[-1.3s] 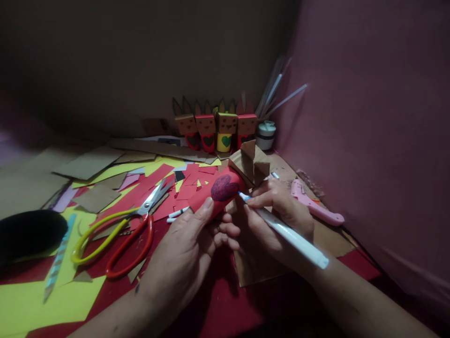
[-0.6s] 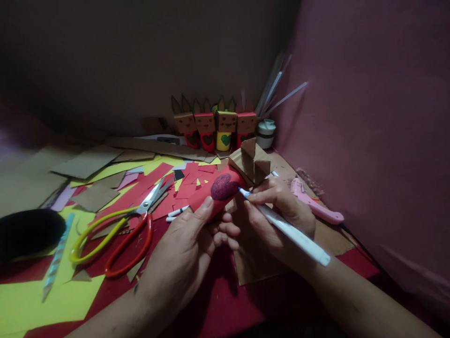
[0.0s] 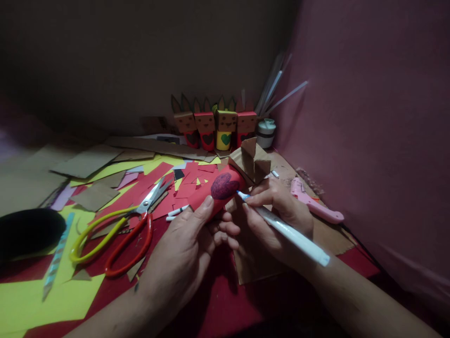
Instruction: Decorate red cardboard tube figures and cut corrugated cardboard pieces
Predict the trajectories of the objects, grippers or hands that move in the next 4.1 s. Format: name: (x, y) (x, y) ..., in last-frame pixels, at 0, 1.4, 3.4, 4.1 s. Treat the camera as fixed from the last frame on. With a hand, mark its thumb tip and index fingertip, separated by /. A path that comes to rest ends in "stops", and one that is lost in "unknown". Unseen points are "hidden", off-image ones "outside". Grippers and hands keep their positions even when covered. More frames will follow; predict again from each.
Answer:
white marker with blue tip: (283, 228) (284, 227) (284, 228) (285, 212)
left hand: (217, 199)/(234, 206) (218, 201)/(234, 207) (221, 201)/(236, 209) (222, 189)/(238, 207)
right hand: (247, 210)/(248, 210) (247, 210)/(248, 209) (245, 208)/(249, 210) (250, 201)/(253, 197)

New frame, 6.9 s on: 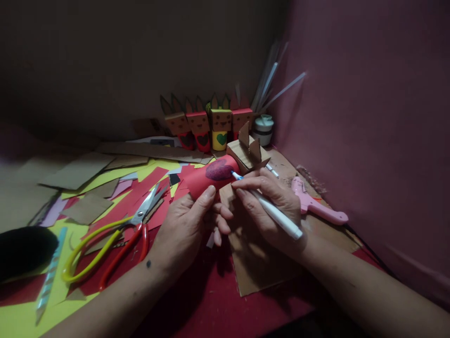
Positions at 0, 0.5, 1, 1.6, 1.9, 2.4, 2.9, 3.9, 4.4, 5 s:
red tube figure with cardboard head and purple heart: (223, 169) (223, 169) (224, 168) (223, 169) (224, 170) (223, 169) (224, 170) (225, 173) (228, 178) (230, 181)
white marker with blue tip: (266, 204) (265, 210) (267, 210) (264, 214) (266, 212) (264, 213) (260, 209) (261, 215) (266, 228) (272, 232)
left hand: (219, 187)/(233, 214) (218, 188)/(232, 218) (219, 188)/(232, 216) (219, 188)/(231, 223) (220, 188)/(233, 218) (219, 189)/(233, 225) (219, 188)/(231, 222) (221, 193)/(232, 221) (224, 199)/(234, 224) (226, 201)/(237, 227)
right hand: (244, 195)/(233, 190) (242, 198)/(231, 195) (243, 200)/(232, 195) (241, 203)/(230, 198) (243, 201)/(231, 197) (241, 200)/(229, 198) (237, 196)/(226, 194) (236, 201)/(223, 193) (242, 210)/(228, 201) (246, 210)/(233, 202)

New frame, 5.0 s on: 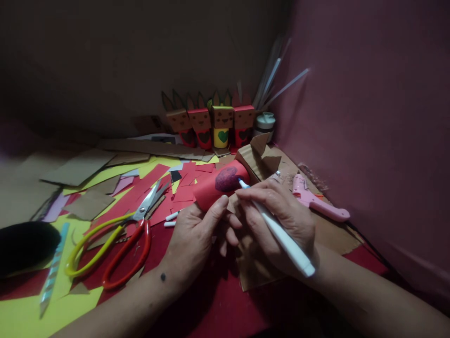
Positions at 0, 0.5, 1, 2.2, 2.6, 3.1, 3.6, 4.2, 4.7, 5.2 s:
white marker with blue tip: (275, 226) (272, 231) (289, 229) (287, 231) (289, 231) (288, 231) (286, 229) (286, 230) (283, 231) (273, 232)
left hand: (229, 197)/(239, 223) (230, 199)/(239, 223) (231, 200)/(241, 226) (231, 201)/(243, 231) (230, 201)/(244, 229) (229, 201)/(242, 225) (231, 201)/(243, 231) stops
right hand: (249, 205)/(236, 196) (244, 221)/(231, 204) (256, 212)/(256, 197) (258, 214)/(255, 208) (264, 211)/(257, 210) (263, 211)/(256, 209) (261, 211)/(252, 210) (259, 212)/(253, 209) (255, 214)/(251, 209) (249, 216)/(243, 211)

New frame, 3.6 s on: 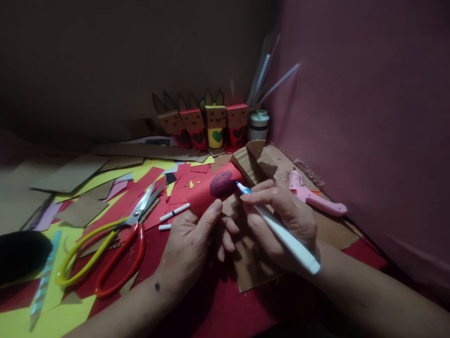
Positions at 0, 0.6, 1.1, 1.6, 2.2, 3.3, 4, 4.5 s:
white marker with blue tip: (278, 227) (278, 228) (275, 229) (265, 231) (269, 233) (276, 236) (278, 235) (273, 238)
left hand: (224, 201)/(238, 231) (223, 201)/(237, 231) (224, 203)/(237, 234) (225, 204)/(236, 234) (225, 203)/(233, 242) (225, 205)/(239, 235) stops
right hand: (252, 209)/(242, 209) (251, 211)/(244, 208) (247, 213)/(242, 208) (241, 216)/(233, 211) (245, 213)/(237, 212) (247, 215)/(239, 215) (250, 213)/(243, 212) (245, 216)/(237, 216)

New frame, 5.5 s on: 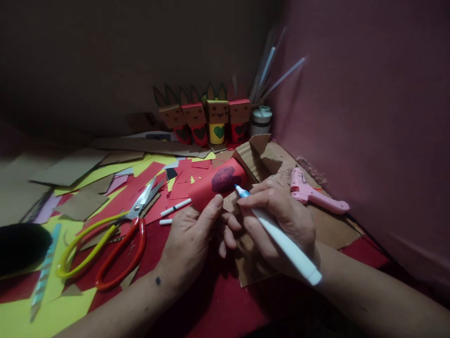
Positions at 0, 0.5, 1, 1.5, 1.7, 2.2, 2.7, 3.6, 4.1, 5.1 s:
white marker with blue tip: (276, 233) (276, 233) (287, 238) (277, 238) (273, 233) (271, 232) (270, 233) (286, 243) (285, 239) (289, 237)
left hand: (224, 196)/(239, 231) (223, 198)/(239, 231) (214, 187)/(235, 219) (214, 188)/(234, 227) (214, 190)/(235, 229) (212, 189)/(236, 226) (215, 190)/(236, 225) (225, 199)/(239, 221) (231, 201)/(238, 213) (232, 202)/(237, 212)
right hand: (250, 211)/(242, 214) (249, 209)/(244, 213) (255, 212)/(248, 219) (246, 215)/(239, 220) (242, 212)/(236, 214) (240, 211)/(237, 217) (239, 212)/(236, 218) (249, 218)/(243, 212) (246, 218)/(243, 210) (248, 215)/(244, 207)

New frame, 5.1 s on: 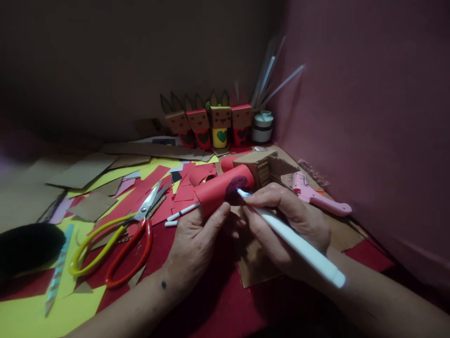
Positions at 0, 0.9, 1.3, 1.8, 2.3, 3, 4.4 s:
white marker with blue tip: (289, 236) (296, 231) (302, 216) (302, 213) (308, 210) (306, 212) (299, 222)
right hand: (250, 215)/(246, 207) (244, 209)/(250, 199) (250, 197)/(258, 197) (252, 199)/(258, 198) (257, 195)/(261, 196) (255, 198)/(259, 200) (250, 205)/(253, 198)

